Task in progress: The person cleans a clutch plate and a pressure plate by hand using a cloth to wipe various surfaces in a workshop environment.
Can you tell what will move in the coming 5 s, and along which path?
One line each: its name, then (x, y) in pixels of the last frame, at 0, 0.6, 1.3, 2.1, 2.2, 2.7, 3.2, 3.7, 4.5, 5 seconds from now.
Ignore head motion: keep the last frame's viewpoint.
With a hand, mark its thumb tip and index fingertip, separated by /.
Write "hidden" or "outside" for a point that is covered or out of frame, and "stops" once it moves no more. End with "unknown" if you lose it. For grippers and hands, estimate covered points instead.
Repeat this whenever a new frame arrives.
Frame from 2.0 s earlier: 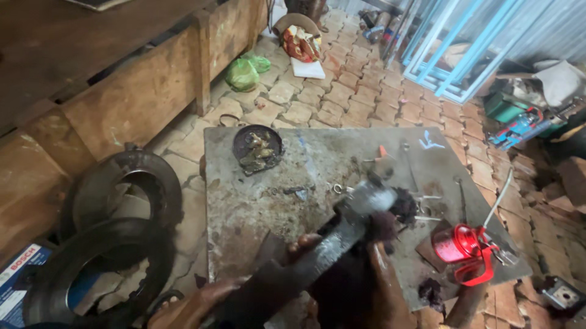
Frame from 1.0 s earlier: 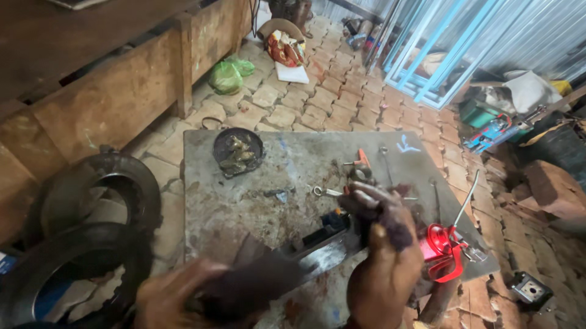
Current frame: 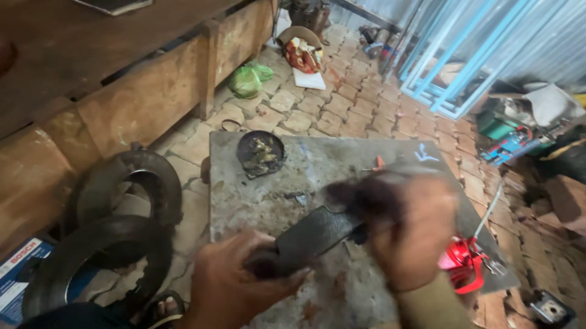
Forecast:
dark metal pressure plate with lugs: (325, 233) (333, 223) (320, 227) (323, 232) (316, 236) (310, 267) (248, 273) (240, 253) (250, 239) (257, 236)
dark purple wiping cloth: (371, 201) (310, 226) (368, 196) (384, 181) (379, 189) (391, 227) (270, 240) (287, 229) (318, 225) (338, 214)
left hand: (302, 276)/(278, 247) (267, 254)/(266, 230) (299, 276)/(271, 249) (291, 288)/(267, 254) (284, 293)/(262, 256) (231, 287)/(222, 253) (191, 282)/(171, 244) (216, 292)/(180, 266) (216, 273)/(186, 243) (212, 268)/(181, 240)
right hand: (378, 198)/(387, 171) (250, 266)/(242, 241) (355, 208)/(355, 200) (404, 178)/(384, 176) (391, 194)/(384, 186) (424, 236)/(405, 218) (275, 245)/(289, 235) (227, 244)/(231, 226) (334, 222)/(329, 207) (335, 217)/(337, 205)

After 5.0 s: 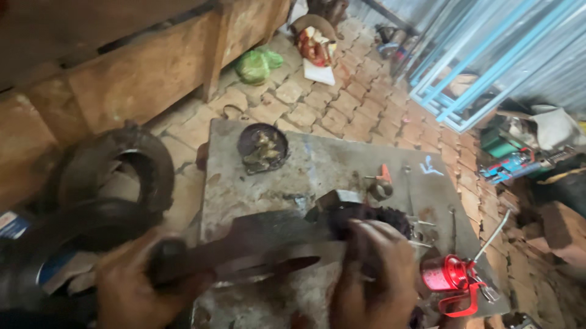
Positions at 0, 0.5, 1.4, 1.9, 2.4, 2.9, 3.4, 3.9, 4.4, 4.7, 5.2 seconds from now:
dark metal pressure plate with lugs: (266, 247) (246, 254) (268, 262) outside outside outside outside outside outside outside (265, 307)
dark purple wiping cloth: (357, 233) (325, 219) (366, 263) outside outside outside outside outside outside outside (346, 321)
left hand: (210, 275)/(179, 243) (170, 288)/(160, 244) (129, 301)/(166, 262) (124, 327)/(133, 278) outside/(93, 295) outside/(133, 304) outside outside (111, 318)/(129, 305) (124, 298)/(138, 292) (191, 250)/(185, 225)
right hand: (353, 236)/(357, 223) (312, 249)/(330, 230) (388, 244)/(362, 247) (424, 305)/(407, 291) (363, 312)/(352, 303) (342, 328)/(334, 320) outside outside outside outside (340, 318)/(350, 308)

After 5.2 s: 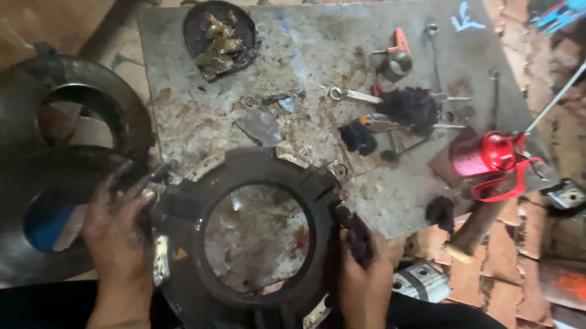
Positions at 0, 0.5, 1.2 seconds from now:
dark purple wiping cloth: (355, 236) (356, 222) (358, 200)
left hand: (146, 195)/(133, 165) (156, 173)/(147, 143) (162, 166)/(161, 143)
right hand: (347, 234)/(359, 222) (360, 192)/(354, 193) (372, 189)/(372, 184)

